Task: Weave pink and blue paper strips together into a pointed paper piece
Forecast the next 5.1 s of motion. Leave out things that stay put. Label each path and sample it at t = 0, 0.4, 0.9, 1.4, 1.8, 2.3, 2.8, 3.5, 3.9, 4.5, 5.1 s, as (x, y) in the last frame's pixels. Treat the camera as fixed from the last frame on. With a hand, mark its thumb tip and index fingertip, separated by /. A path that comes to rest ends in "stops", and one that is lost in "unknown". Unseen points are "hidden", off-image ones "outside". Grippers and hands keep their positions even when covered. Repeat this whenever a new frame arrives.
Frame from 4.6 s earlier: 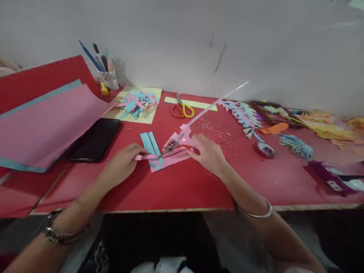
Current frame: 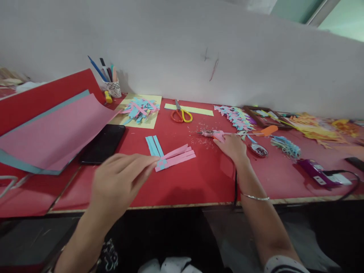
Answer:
woven pink and blue paper strips: (165, 158) (165, 156) (165, 157) (165, 158) (165, 157) (165, 158) (166, 158) (166, 155) (169, 153) (173, 150) (173, 153)
left hand: (140, 179)/(152, 167) (161, 177)/(166, 160) (162, 184)/(166, 166) (162, 184)/(166, 162) (162, 184)/(166, 164) (161, 183)/(166, 161) (161, 181)/(164, 161) (157, 164)/(158, 156) (164, 160)/(161, 146) (169, 151)/(161, 133) (167, 148)/(163, 132)
right hand: (216, 139)/(221, 140) (178, 152)/(176, 151) (184, 148)/(188, 151) (190, 147)/(192, 152) (189, 147)/(192, 153) (176, 162)/(168, 159) (185, 155)/(185, 155) (182, 163)/(172, 150) (183, 161)/(176, 151) (182, 155)/(182, 159) (206, 129)/(200, 136)

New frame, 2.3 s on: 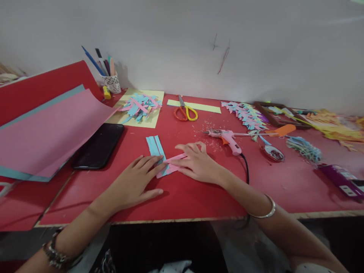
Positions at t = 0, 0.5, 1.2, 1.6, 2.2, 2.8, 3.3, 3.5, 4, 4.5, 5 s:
pink hot glue gun: (227, 136) (227, 136) (227, 136) (227, 136) (227, 136) (227, 136) (227, 136) (225, 136) (225, 136) (198, 134) (188, 142)
woven pink and blue paper strips: (167, 162) (168, 161) (168, 159) (171, 156) (176, 154) (176, 157) (170, 161) (171, 160) (171, 163) (168, 163) (167, 166)
left hand: (162, 191)/(168, 165) (163, 188)/(166, 165) (158, 169)/(159, 158) (165, 164)/(163, 148) (172, 154)/(163, 134) (170, 152)/(165, 132) (173, 155)/(172, 150) (173, 153)/(172, 153) (164, 160)/(161, 160) (152, 165)/(151, 166) (150, 164)/(150, 167)
right hand: (179, 167)/(170, 163) (189, 159)/(189, 158) (186, 169)/(175, 153) (187, 165)/(179, 153) (186, 159)/(186, 164) (214, 130)/(207, 137) (220, 135)/(218, 139) (221, 135)/(220, 139) (227, 137)/(226, 140) (196, 148)/(201, 135) (190, 155)/(191, 145)

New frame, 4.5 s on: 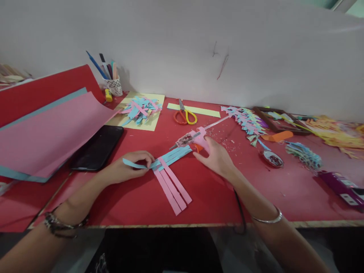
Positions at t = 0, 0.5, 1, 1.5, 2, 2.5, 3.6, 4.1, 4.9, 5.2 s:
pink hot glue gun: (197, 138) (187, 146) (187, 144) (191, 143) (196, 140) (202, 138) (209, 131) (198, 139) (203, 137) (207, 135)
right hand: (194, 152)/(199, 139) (188, 159)/(190, 148) (192, 155)/(191, 150) (197, 153)/(194, 146) (203, 149)/(200, 146) (209, 146)/(205, 140) (208, 146)/(212, 137) (203, 151)/(202, 142) (210, 148)/(207, 143) (214, 146)/(211, 143)

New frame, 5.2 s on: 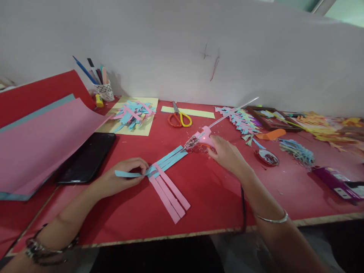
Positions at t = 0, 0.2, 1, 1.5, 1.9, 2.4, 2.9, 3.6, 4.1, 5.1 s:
pink hot glue gun: (202, 137) (206, 136) (223, 140) stops
left hand: (143, 173)/(142, 177) (143, 174)/(142, 177) (156, 156)/(158, 148) (153, 166)/(156, 156) (153, 165)/(156, 156) (154, 165)/(156, 158) (153, 166)/(156, 158) (151, 168)/(156, 156) (151, 167)/(156, 157) (152, 167)/(149, 163)
right hand: (210, 148)/(207, 145) (212, 146)/(209, 143) (172, 156)/(173, 133) (165, 167)/(159, 159) (167, 172)/(164, 159) (178, 160)/(177, 153) (181, 156)/(181, 149) (160, 179)/(156, 163) (159, 180)/(155, 166) (170, 156)/(175, 163)

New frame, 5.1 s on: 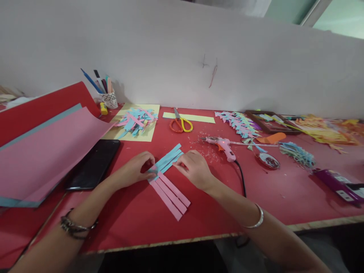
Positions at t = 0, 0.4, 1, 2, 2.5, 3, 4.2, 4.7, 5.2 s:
woven pink and blue paper strips: (163, 173) (156, 165) (154, 172) (146, 161) (138, 145) (149, 153) (136, 145) (137, 146) (144, 144)
left hand: (156, 172)/(152, 168) (152, 159)/(152, 145) (156, 164)/(158, 152) (149, 154)/(148, 153) (136, 142)/(132, 144) (149, 154)/(146, 150) (133, 143)/(133, 139) (133, 142)/(134, 142) (141, 138)/(140, 139)
right hand: (173, 161)/(178, 168) (183, 154)/(183, 163) (169, 173)/(171, 175) (180, 156)/(187, 166) (191, 149)/(187, 153) (175, 161)/(170, 160) (178, 125)/(179, 124) unknown

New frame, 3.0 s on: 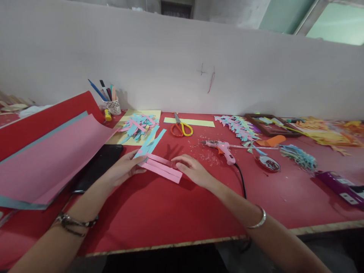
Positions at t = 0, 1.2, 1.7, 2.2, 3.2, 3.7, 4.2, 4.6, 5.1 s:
woven pink and blue paper strips: (150, 157) (139, 149) (139, 150) (146, 148) (146, 136) (148, 138) stops
red and yellow handled scissors: (180, 125) (177, 121) hidden hidden (178, 158) (178, 158) (177, 158) (178, 159) (182, 154)
left hand: (150, 158)/(148, 154) (135, 147)/(136, 143) (136, 147)/(137, 146) (143, 142)/(142, 144) (142, 135)/(141, 134) (145, 137)/(144, 136) (146, 136)/(145, 136) (146, 138)/(145, 138) (146, 137)/(142, 140)
right hand: (175, 164)/(171, 164) (178, 129)/(179, 128) unknown

